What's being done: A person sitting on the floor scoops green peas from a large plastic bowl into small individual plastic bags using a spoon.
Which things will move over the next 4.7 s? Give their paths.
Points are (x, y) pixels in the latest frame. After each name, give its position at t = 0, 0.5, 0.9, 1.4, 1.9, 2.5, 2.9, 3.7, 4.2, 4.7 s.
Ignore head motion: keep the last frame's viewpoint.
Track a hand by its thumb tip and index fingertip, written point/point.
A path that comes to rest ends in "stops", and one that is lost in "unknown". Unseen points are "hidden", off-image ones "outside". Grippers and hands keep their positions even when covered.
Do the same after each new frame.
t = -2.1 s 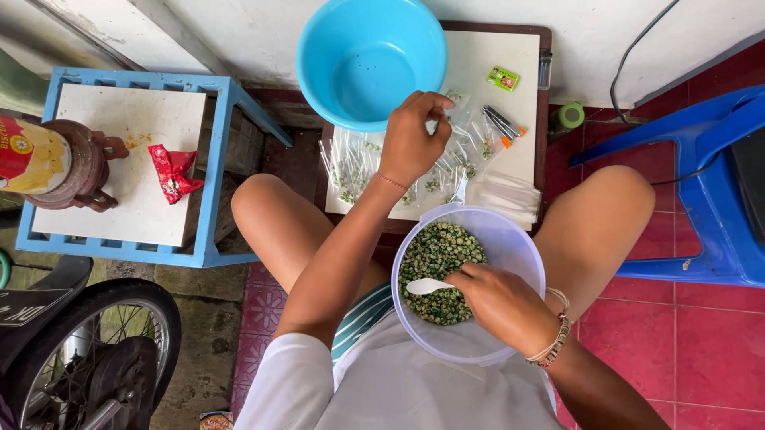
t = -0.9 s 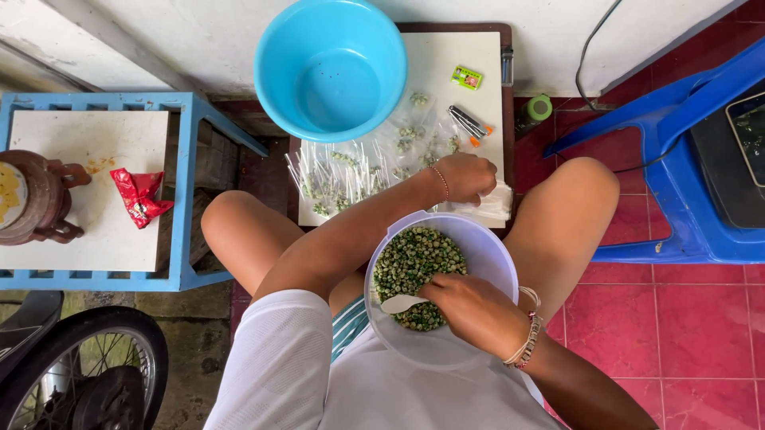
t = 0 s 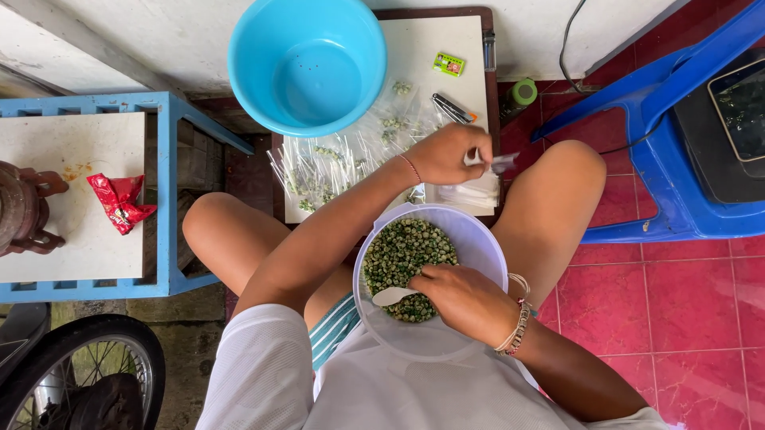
white plastic spoon: (399, 294) (400, 291) (411, 250) (410, 245) (411, 243) (416, 247) (412, 250) (415, 253) (422, 255) (490, 255)
small clear plastic bag: (497, 161) (412, 131) (337, 204) (335, 235) (329, 236) (332, 239) (336, 243) (384, 271) (380, 272) (412, 273)
left hand: (484, 172)/(486, 165) (387, 131)/(406, 127) (350, 202)/(350, 193) (327, 235)/(325, 225) (327, 237)/(319, 229) (343, 249)/(318, 249) (320, 245)/(330, 245) (386, 275)/(360, 284) (387, 275)/(365, 282) (410, 283)/(396, 282)
right hand: (436, 290)/(420, 291) (439, 292)/(418, 288) (455, 256)/(431, 250) (442, 245)/(426, 241) (439, 245)/(427, 239) (440, 249)/(435, 250) (435, 251)/(432, 255) (440, 252)/(441, 259) (465, 265)/(452, 260) (554, 274)/(515, 254)

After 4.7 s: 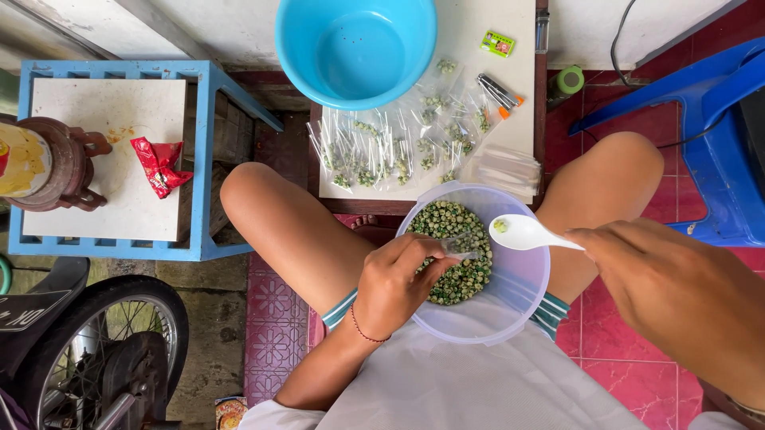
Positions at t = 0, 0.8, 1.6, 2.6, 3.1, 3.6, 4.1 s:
white plastic spoon: (539, 236) (534, 195) (450, 212) (472, 209) (462, 211) (461, 220) (460, 226)
small clear plastic bag: (458, 248) (448, 234) (431, 232) (454, 242) (456, 244) (454, 245) (447, 241)
left hand: (455, 258)/(442, 256) (448, 250)/(426, 251) (420, 234)/(420, 238) (442, 238)/(427, 254) (444, 240)/(429, 258) (442, 241)/(425, 258) (435, 236)/(421, 254)
right hand: (608, 260)/(566, 237) (605, 219)/(569, 196) (483, 223)/(476, 225) (496, 228)/(496, 230) (482, 233)/(480, 234) (483, 238)/(478, 234) (480, 239)/(477, 232)

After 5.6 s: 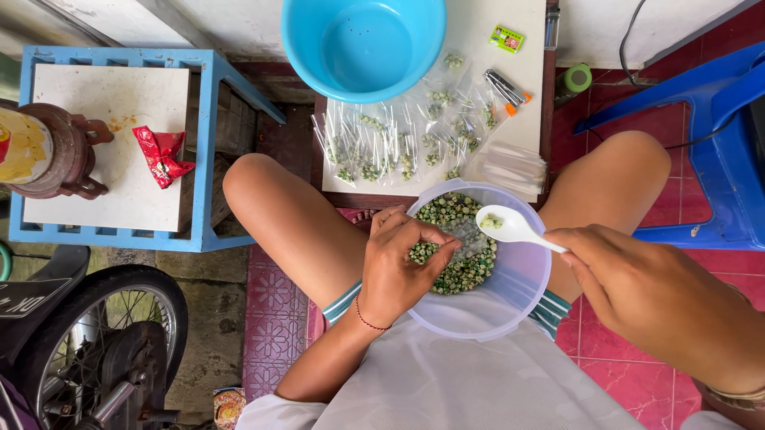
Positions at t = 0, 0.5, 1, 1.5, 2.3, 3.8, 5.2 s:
white plastic spoon: (524, 233) (505, 232) (512, 227) (507, 276) (491, 242) (461, 209) hidden
small clear plastic bag: (467, 239) (468, 242) (464, 237) (449, 227) (451, 219) (427, 232) (442, 223)
left hand: (459, 243)/(443, 246) (457, 244)/(439, 248) (455, 242)/(436, 248) (431, 237)/(428, 246) (442, 219)/(432, 223) (422, 237)/(402, 252) (436, 229)/(421, 248)
right hand: (575, 268)/(548, 239) (558, 269)/(534, 242) (569, 259)/(538, 236) (543, 284)/(533, 281) (526, 261)/(522, 260) (458, 226)/(462, 234) (472, 225)/(457, 215)

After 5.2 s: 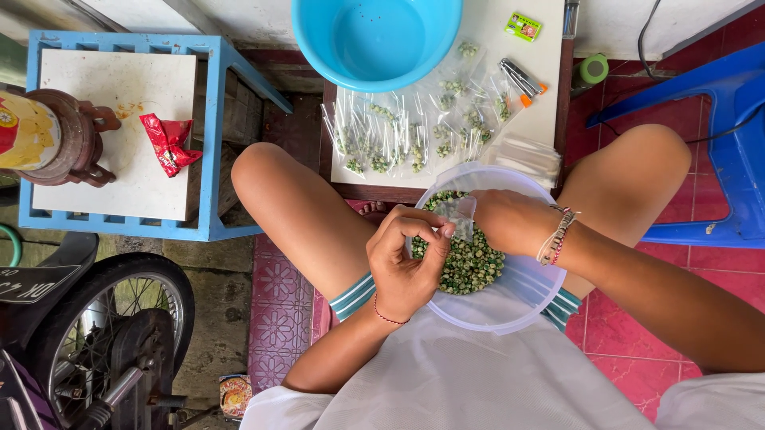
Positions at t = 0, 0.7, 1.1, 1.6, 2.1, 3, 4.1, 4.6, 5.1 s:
white plastic spoon: hidden hidden hidden (471, 263) (559, 219) (537, 201) (486, 260) (481, 248) (496, 262)
small clear plastic bag: (459, 217) (459, 214) (457, 215) (457, 213) (482, 223) (486, 229) (459, 213) (459, 205) (465, 211)
left hand: (453, 223)/(436, 242) (452, 221)/(436, 240) (451, 221)/(435, 240) (449, 220)/(433, 237) (472, 230)/(455, 246) (478, 234)/(459, 246) (447, 213)/(435, 190) (449, 202)/(442, 184) (454, 205)/(448, 190)
right hand: (484, 220)/(469, 208) (481, 222)/(471, 220) (476, 221)/(477, 231) (502, 247)/(483, 259) (622, 213)/(576, 204) (606, 219)/(564, 202) (518, 263)/(512, 268) (514, 257)/(504, 258) (512, 278)/(490, 255)

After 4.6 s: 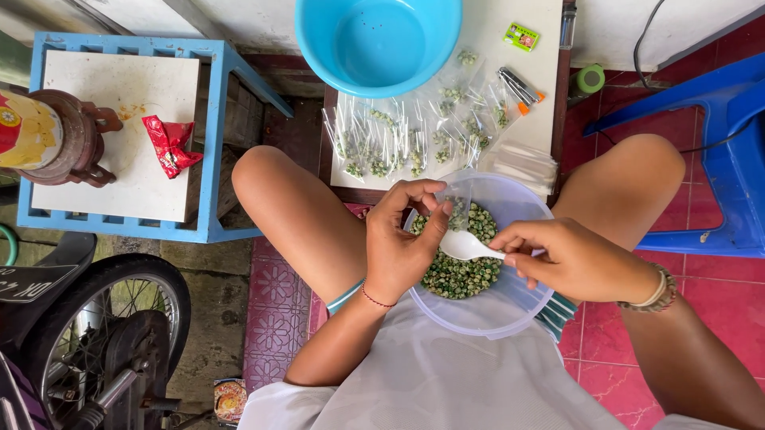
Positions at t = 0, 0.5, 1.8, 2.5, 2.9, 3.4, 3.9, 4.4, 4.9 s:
white plastic spoon: (477, 248) (492, 263) (536, 282) (545, 229) (541, 231) (528, 250) (523, 248) (521, 243) (504, 249)
small clear plastic bag: (455, 205) (461, 211) (453, 212) (440, 205) (449, 198) (434, 154) (426, 132) (434, 126) (428, 127)
left hand: (447, 202)/(439, 184) (451, 205)/(445, 190) (443, 199)/(439, 187) (430, 192)/(426, 176) (438, 196)/(432, 181) (420, 151)/(408, 161) (422, 124)/(409, 114) (430, 118)/(424, 109) (427, 125)/(425, 113)
right hand: (509, 258)/(500, 259) (508, 278)/(486, 256) (564, 291)/(548, 284) (562, 245)/(549, 228) (565, 248)/(552, 239) (558, 265)/(541, 251) (556, 263)/(539, 251) (553, 263)/(538, 249) (540, 271)/(526, 247)

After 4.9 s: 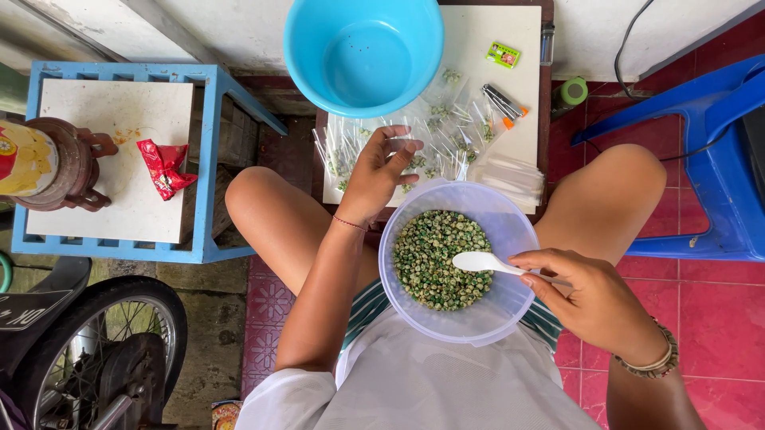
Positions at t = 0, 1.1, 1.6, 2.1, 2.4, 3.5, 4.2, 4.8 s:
white plastic spoon: (491, 263) (490, 265) (472, 258) (458, 266) (456, 271) (450, 277) (469, 244) (443, 226)
small clear plastic bag: (414, 146) (433, 123) stops
small clear plastic bag: hidden hidden hidden hidden hidden (526, 175) (509, 104) (373, 205)
left hand: (412, 144)/(410, 133) (446, 125)/(432, 102) (444, 124)/(422, 100) (446, 131)/(423, 106) (461, 123)/(440, 113) (503, 179)/(499, 175) (490, 96)/(509, 95) (370, 197)/(370, 188)
right hand: (527, 284)/(512, 261) (520, 282)/(515, 267) (498, 272)/(501, 272) (482, 280)/(489, 280) (480, 284)/(486, 286) (469, 287)/(481, 291) (501, 258)/(504, 272) (469, 232)/(467, 236)

